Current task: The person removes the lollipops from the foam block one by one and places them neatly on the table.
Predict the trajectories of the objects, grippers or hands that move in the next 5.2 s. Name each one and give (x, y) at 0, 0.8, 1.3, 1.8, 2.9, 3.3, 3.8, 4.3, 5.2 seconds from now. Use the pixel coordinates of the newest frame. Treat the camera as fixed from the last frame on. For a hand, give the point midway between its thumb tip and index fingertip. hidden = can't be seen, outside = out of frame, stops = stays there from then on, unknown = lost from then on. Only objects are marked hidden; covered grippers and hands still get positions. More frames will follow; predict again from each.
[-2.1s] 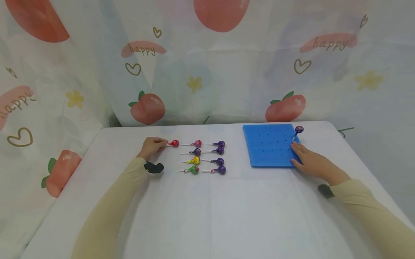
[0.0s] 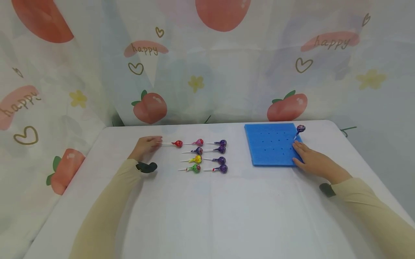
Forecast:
purple lollipop: (300, 129) (300, 129) (300, 129) (300, 129) (300, 129) (300, 129) (300, 132) (297, 132) (278, 121)
left hand: (169, 138) (171, 123) (199, 115) (229, 113) (294, 129) (302, 130) (306, 132) (305, 133) (287, 123)

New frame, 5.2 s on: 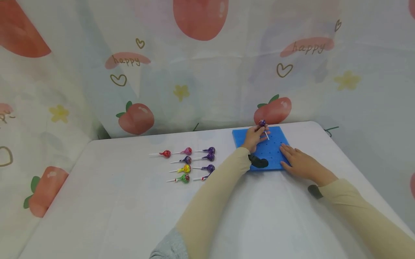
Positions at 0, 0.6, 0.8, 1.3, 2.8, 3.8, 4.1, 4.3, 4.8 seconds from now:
purple lollipop: (263, 124) (253, 123) (254, 125) (248, 135) (170, 150) (163, 162) (165, 165) (164, 166) hidden
left hand: (273, 126) (262, 126) (262, 129) (253, 138) (176, 150) (168, 162) (170, 164) (169, 165) unknown

